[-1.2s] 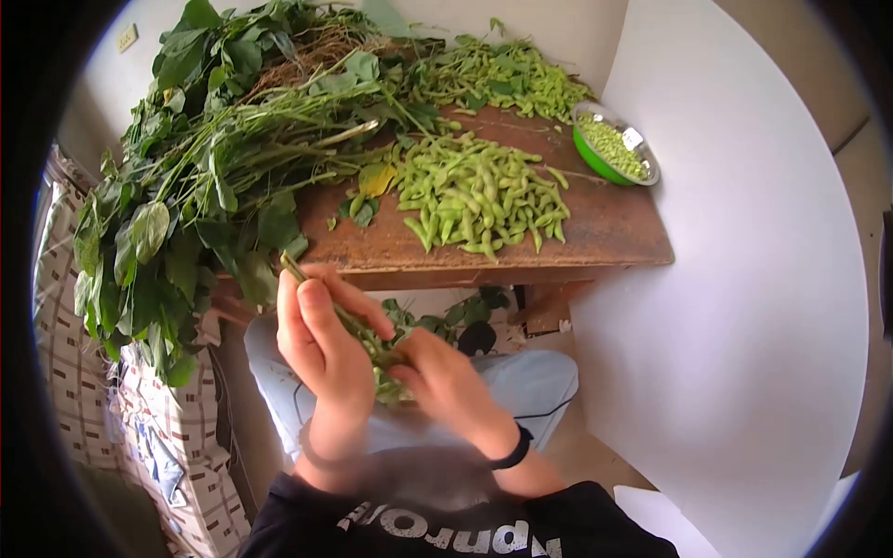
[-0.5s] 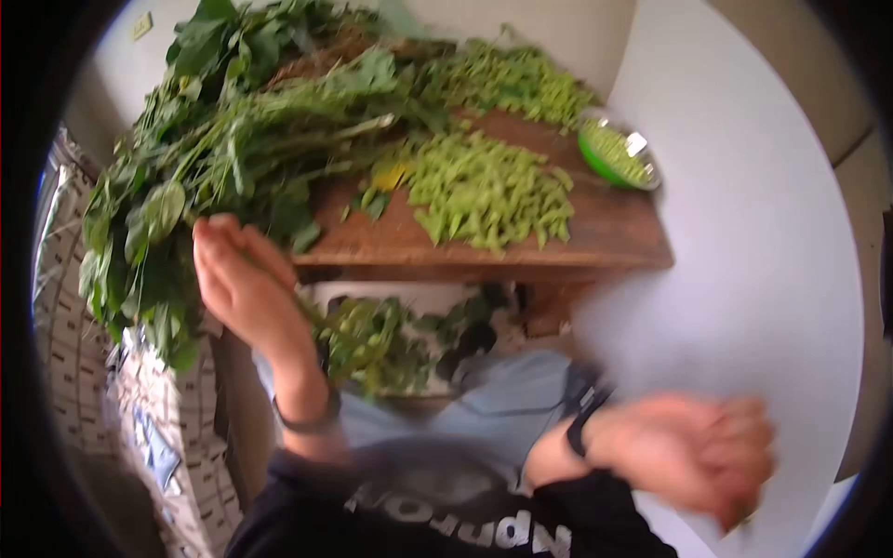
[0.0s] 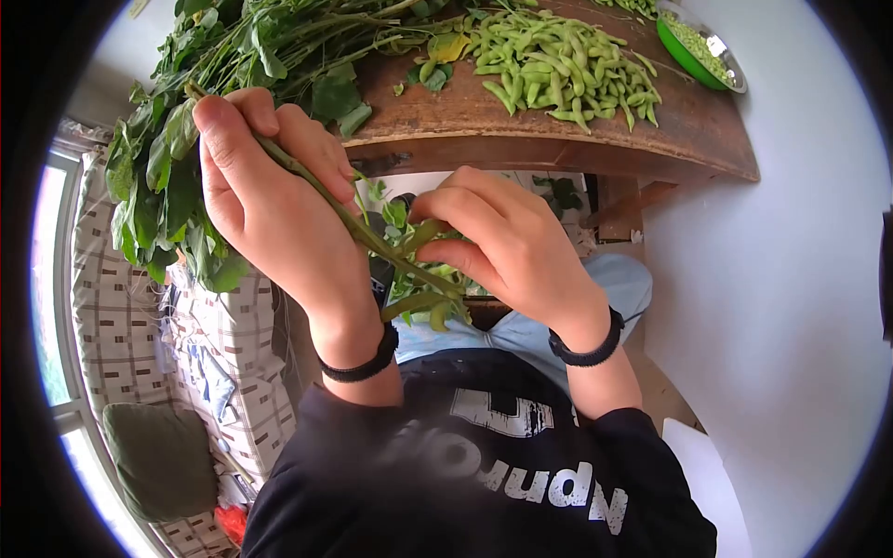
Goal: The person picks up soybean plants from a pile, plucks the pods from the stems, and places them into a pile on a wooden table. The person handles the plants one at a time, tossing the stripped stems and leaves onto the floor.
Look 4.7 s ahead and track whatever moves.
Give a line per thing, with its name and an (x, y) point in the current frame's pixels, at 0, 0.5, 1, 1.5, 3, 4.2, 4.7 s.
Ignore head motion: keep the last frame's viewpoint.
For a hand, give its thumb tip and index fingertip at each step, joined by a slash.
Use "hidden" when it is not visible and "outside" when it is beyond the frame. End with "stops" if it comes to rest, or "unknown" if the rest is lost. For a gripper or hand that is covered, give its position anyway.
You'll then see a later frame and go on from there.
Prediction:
leafy soybean stalk: (391, 255) (404, 249) (375, 222) (377, 236) (380, 190) (433, 198) (412, 186)
green soybean pod: hidden hidden (425, 264) (433, 304) (614, 271) hidden hidden
left hand: (196, 104)/(278, 117) (226, 100)/(293, 114) (158, 169)/(207, 143) (161, 150)/(207, 123) (119, 138)/(167, 121) (143, 109)/(215, 103) (128, 129)/(189, 120)
right hand: (426, 255)/(425, 209) (435, 321)/(460, 301) (575, 165)/(576, 141) (436, 321)/(450, 309) (589, 269)/(602, 260) (559, 99)/(573, 69) (532, 83)/(513, 53)

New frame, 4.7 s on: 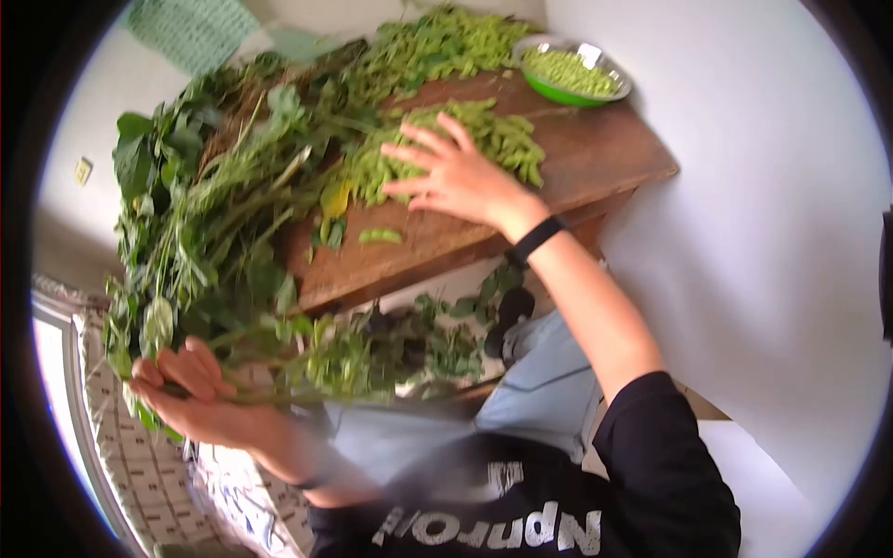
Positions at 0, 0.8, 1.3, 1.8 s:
leafy soybean stalk: (318, 370) (323, 425) (294, 432) (309, 438)
left hand: (132, 379)/(167, 374) (149, 415)/(166, 440) (142, 461)/(154, 484) (139, 461)/(142, 482)
right hand: (409, 210)/(383, 189) (391, 393)/(372, 376) (543, 261)/(546, 241) (351, 373)/(352, 350)

